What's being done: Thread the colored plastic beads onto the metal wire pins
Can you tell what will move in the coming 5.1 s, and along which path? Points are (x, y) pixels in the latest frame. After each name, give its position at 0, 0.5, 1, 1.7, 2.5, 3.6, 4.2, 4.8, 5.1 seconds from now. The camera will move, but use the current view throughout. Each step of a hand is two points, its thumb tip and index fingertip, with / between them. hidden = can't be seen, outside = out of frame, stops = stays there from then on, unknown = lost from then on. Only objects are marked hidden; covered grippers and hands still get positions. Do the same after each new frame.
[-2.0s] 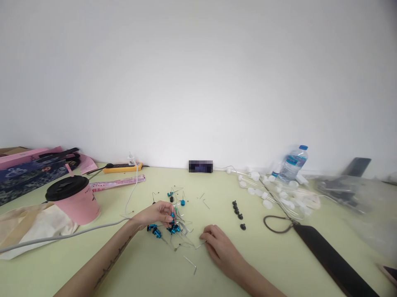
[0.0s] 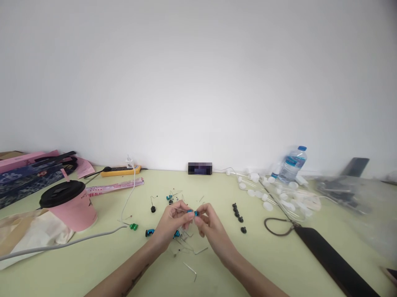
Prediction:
blue bead on wire pin: (193, 214) (191, 213) (193, 215) (191, 215) (193, 216) (193, 215) (191, 217) (191, 213) (184, 211)
black screw knob: (197, 214) (197, 216) (199, 217) (198, 216) (200, 218) (198, 216) (197, 218) (199, 214) (211, 219)
left hand: (194, 214)/(190, 215) (194, 215)/(190, 213) (195, 217)/(190, 214) (194, 216)/(190, 213) (195, 219)/(192, 215) (195, 215)/(190, 213) (190, 209)/(189, 217) (190, 208)/(187, 213) (185, 210)/(186, 209)
right hand: (198, 214)/(199, 217) (196, 219)/(198, 214) (200, 209)/(197, 222) (200, 210)/(198, 217) (202, 207)/(196, 225) (199, 211)/(196, 219) (199, 222)/(195, 227) (198, 214)/(199, 218) (217, 219)/(212, 221)

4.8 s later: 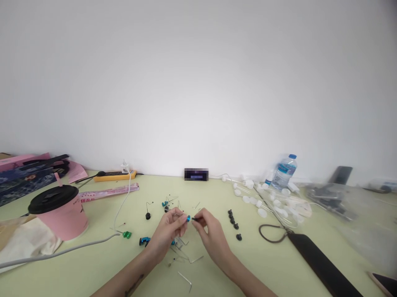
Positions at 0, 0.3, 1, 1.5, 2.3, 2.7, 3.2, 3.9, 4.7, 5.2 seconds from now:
blue bead on wire pin: (188, 219) (181, 217) (149, 225) stops
blue bead on wire pin: hidden hidden hidden hidden (167, 230) (177, 218) (184, 222) (185, 226) (183, 222) (183, 221)
black screw knob: (195, 219) (208, 225) (245, 251) stops
left hand: (187, 214)/(184, 220) (181, 216)/(182, 215) (151, 226)/(154, 224) (143, 225)/(148, 221) (162, 228)/(170, 226) (179, 219)/(181, 217) (187, 224)/(185, 223) (185, 227)/(184, 232) (184, 224)/(182, 218) (183, 224)/(177, 221)
right hand: (195, 220)/(195, 224) (213, 226)/(208, 228) (245, 252)/(242, 248) (204, 258)/(194, 254) (184, 227)/(183, 233) (196, 204)/(191, 211) (187, 211)/(189, 231) (188, 211)/(187, 228) (186, 213)/(189, 222) (188, 211)/(186, 227)

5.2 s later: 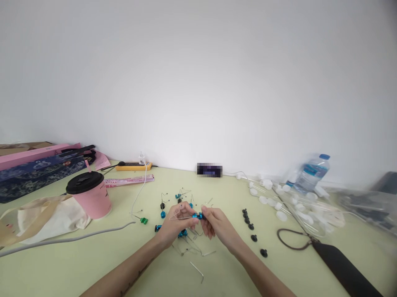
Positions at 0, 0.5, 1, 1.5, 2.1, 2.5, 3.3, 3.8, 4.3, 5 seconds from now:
blue bead on wire pin: (198, 215) (195, 213) (196, 214) (196, 214) (197, 215) (195, 212) (190, 206) (163, 222) (152, 221) (153, 222)
black screw knob: (203, 216) (202, 214) (203, 215) (202, 216) (204, 215) (199, 213) (206, 208) (264, 235) (257, 235) (257, 235)
left hand: (197, 218)/(192, 214) (197, 217)/(191, 213) (197, 217)/(192, 214) (197, 218)/(192, 214) (198, 218)/(192, 214) (194, 208)/(192, 213) (189, 203)/(187, 206) (165, 222)/(166, 216) (152, 220)/(154, 216) (153, 218)/(155, 211)
right hand: (203, 205)/(200, 221) (200, 218)/(201, 213) (203, 213)/(204, 212) (203, 213)/(204, 219) (206, 208)/(203, 212) (201, 216)/(198, 220) (209, 210)/(202, 211) (265, 232)/(263, 233) (264, 232)/(262, 227) (260, 245)/(253, 237)

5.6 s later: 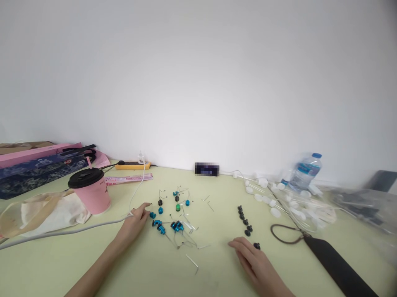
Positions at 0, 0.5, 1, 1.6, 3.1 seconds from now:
left hand: (148, 213)/(152, 208) (162, 211)/(160, 213) (157, 213)/(156, 217) (172, 228)/(175, 222) (172, 230)/(172, 239)
right hand: (240, 254)/(229, 247) (234, 263)/(220, 257) (233, 261)/(220, 257) (231, 260)/(220, 258) (226, 248)/(215, 246)

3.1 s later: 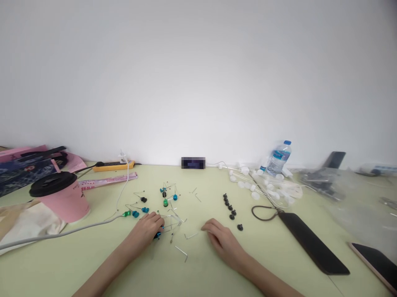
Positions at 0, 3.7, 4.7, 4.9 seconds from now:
left hand: (160, 225)/(161, 233) (176, 231)/(172, 223) (177, 233)/(172, 229) (177, 233)/(172, 227)
right hand: (213, 232)/(203, 233) (197, 204)/(192, 210) (180, 224)/(182, 240) (178, 232)/(182, 223)

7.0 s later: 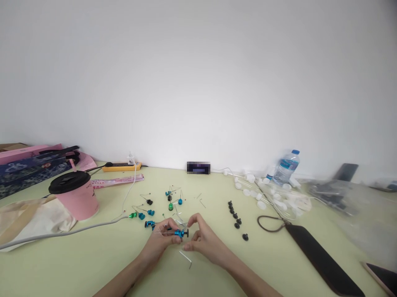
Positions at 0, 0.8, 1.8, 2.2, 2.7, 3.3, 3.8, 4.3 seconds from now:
blue bead on wire pin: (179, 233) (180, 235) (178, 233) (176, 226) (182, 234) (180, 241) (157, 209) (158, 202)
black screw knob: (246, 238) (246, 238) (246, 238) (246, 238) (244, 238) (239, 230) stops
black screw knob: (187, 233) (188, 236) (190, 231) (217, 242) (247, 233) (243, 228) stops
left hand: (183, 240)/(177, 232) (183, 240)/(176, 233) (182, 238)/(175, 232) (177, 227)/(178, 224) (183, 234)/(183, 232) (183, 244)/(183, 247) (159, 208)/(158, 210) (159, 201)/(160, 200)
right hand: (184, 245)/(188, 230) (189, 228)/(189, 235) (187, 235)/(189, 232) (219, 238)/(217, 242) (249, 240)/(245, 235) (206, 237)/(201, 247) (205, 238)/(201, 238) (204, 238)/(202, 235)

